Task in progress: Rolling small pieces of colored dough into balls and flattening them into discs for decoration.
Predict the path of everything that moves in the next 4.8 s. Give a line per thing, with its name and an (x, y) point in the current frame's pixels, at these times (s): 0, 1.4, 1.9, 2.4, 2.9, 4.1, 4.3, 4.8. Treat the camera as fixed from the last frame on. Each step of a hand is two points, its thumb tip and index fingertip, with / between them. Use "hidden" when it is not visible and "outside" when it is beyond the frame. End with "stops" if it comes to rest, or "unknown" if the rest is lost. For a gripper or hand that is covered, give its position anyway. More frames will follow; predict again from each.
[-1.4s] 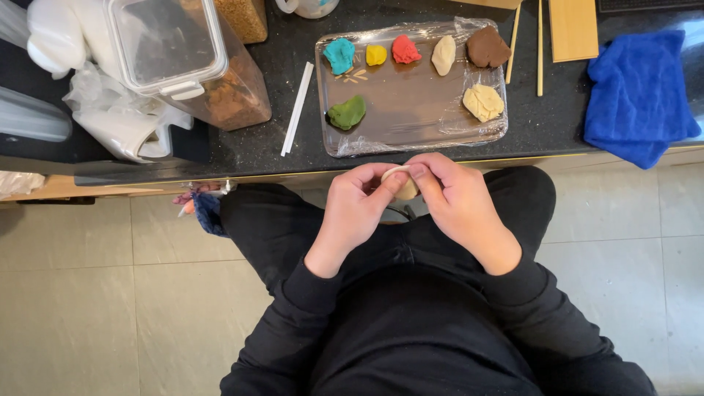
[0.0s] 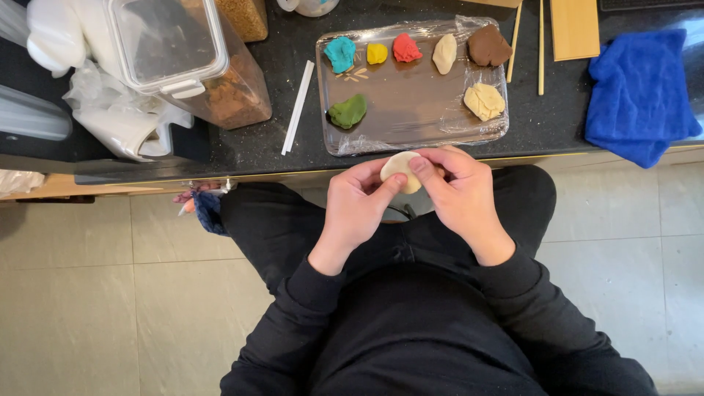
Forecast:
cream dough disc: (401, 172) (409, 177) (408, 177) (403, 172) (403, 166) (416, 123) (410, 111) (413, 111)
left hand: (406, 174)/(398, 154) (410, 174)/(405, 158) (411, 174)/(404, 155) (415, 180)/(403, 150) (416, 181)/(398, 146) (386, 162)/(364, 124) (365, 158)/(361, 142) (354, 159)/(351, 139)
right hand: (414, 156)/(414, 151) (423, 161)/(413, 156) (415, 171)/(415, 163) (417, 163)/(417, 156) (421, 163)/(424, 152) (427, 117)/(432, 103) (419, 105)/(420, 90) (416, 63)/(412, 42)

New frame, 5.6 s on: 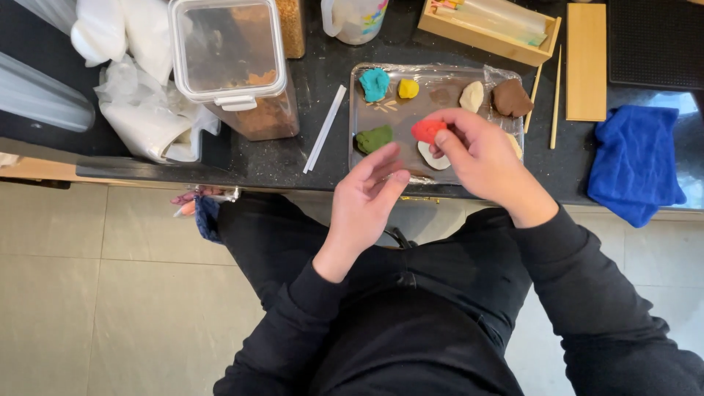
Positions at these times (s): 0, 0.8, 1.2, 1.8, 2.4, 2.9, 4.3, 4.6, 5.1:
red dough lump: (428, 131) (422, 176) (414, 182) (407, 187) (401, 179) (453, 96) (445, 89) stops
small red dough piece: hidden hidden hidden hidden (446, 173) (486, 182) (412, 197) hidden hidden
left hand: (407, 174)/(394, 145) (417, 170)/(412, 159) (410, 175)/(405, 165) (416, 192)/(406, 173) (409, 183)/(403, 163) (457, 102)/(456, 85) (404, 156)/(425, 138) (356, 135)/(399, 109) (368, 146)/(403, 108)
right hand: (441, 131)/(425, 119) (417, 184)/(415, 161) (416, 206)/(410, 172) (421, 190)/(414, 183) (452, 184)/(449, 159) (496, 185)/(476, 183) (460, 180)/(461, 141) (388, 218)/(385, 150) (363, 233)/(360, 149)

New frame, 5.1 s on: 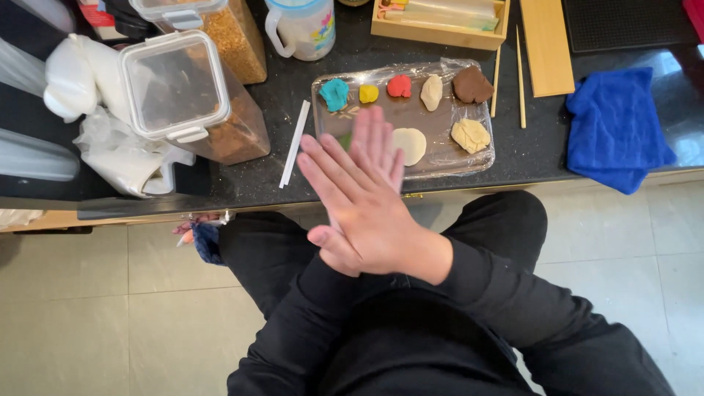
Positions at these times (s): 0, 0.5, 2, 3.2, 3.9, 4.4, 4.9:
small red dough piece: hidden hidden hidden (355, 205) (380, 186) (349, 179) (340, 180)
left hand: (317, 153)/(353, 112) (293, 168)/(318, 116) (329, 160)/(372, 114) (302, 157)/(363, 121) (384, 184)/(383, 163) (362, 179)/(358, 161) (345, 178)/(343, 160)
right hand: (310, 235)/(302, 157) (326, 192)/(335, 122) (384, 170)/(387, 118) (358, 214)/(356, 195) (392, 193)/(393, 178) (417, 160)/(415, 158) (396, 80)/(403, 76)

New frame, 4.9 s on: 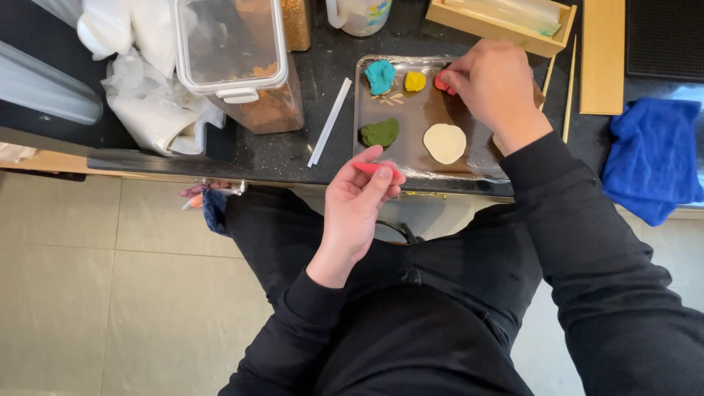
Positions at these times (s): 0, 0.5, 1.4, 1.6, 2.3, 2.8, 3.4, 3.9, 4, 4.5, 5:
small red dough piece: (378, 171) (389, 161) (383, 167) (388, 166) (437, 192) (443, 206) (441, 203) (441, 191) (439, 188) (441, 214) (401, 213)
left hand: (386, 170)/(382, 150) (398, 157)/(394, 149) (390, 167)/(391, 156) (392, 168)/(391, 151) (425, 197)/(434, 172) (434, 203)/(443, 183) (443, 205)/(437, 185) (438, 199)/(436, 175) (439, 196)/(437, 172) (430, 217)/(433, 176) (397, 180)/(417, 165)
right hand: (443, 73)/(450, 70) (447, 117)/(441, 110) (456, 70)/(460, 55) (430, 146)/(425, 136) (439, 199)/(437, 186) (450, 217)/(455, 195) (451, 210)/(448, 196) (447, 197)/(450, 179) (444, 208)/(450, 180) (439, 213)/(439, 201) (434, 229)/(424, 211)

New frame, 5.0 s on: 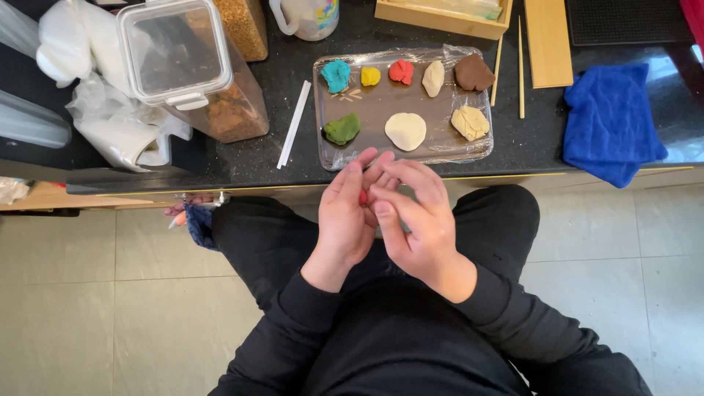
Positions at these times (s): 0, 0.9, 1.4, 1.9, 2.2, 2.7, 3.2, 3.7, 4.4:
small red dough piece: (364, 198) (365, 213) (365, 225) (373, 221) (377, 219) (352, 217) (342, 219) (353, 213) (338, 211)
left hand: (355, 166)/(374, 151) (290, 180)/(339, 131) (313, 164)/(369, 127) (316, 154)/(379, 130) (324, 163)/(384, 136) (278, 174)/(318, 121) (280, 176)/(322, 119) (294, 194)/(336, 123) (283, 177)/(337, 122)
right hand: (381, 202)/(372, 187) (299, 250)/(273, 168) (365, 197)/(331, 132) (379, 251)/(358, 224) (372, 224)/(377, 210) (351, 293)/(356, 218) (342, 295)/(347, 218) (340, 283)/(359, 199) (338, 287)/(348, 199)

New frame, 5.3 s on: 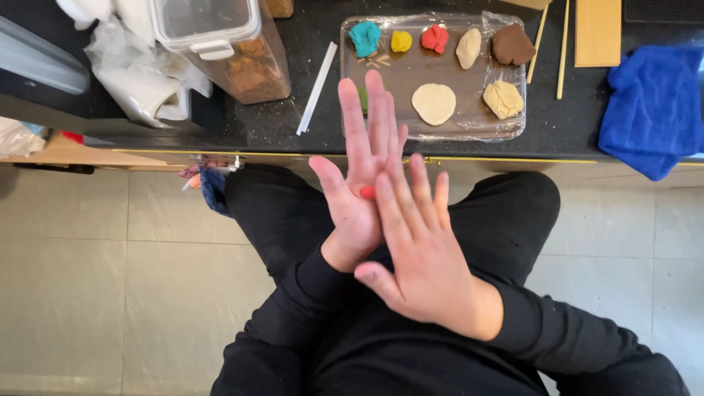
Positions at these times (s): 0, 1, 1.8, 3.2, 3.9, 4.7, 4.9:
small red dough piece: (367, 192) (376, 186) (367, 169) (416, 133) (410, 67) stops
yellow dough lump: (400, 42) (400, 42) (400, 42) (400, 42) (397, 36) (399, 145) (407, 156)
left hand: (313, 164)/(346, 86) (315, 144)/(369, 84) (303, 128)/(366, 80) (413, 171)/(387, 120) (357, 145)/(352, 125) (409, 161)/(403, 142) (405, 158)/(404, 148)
right hand: (357, 274)/(381, 179) (384, 237)/(414, 151) (392, 183)/(393, 151) (420, 141)/(420, 132) (404, 48)/(403, 28) (411, 154)/(399, 141) (407, 166)/(401, 144)

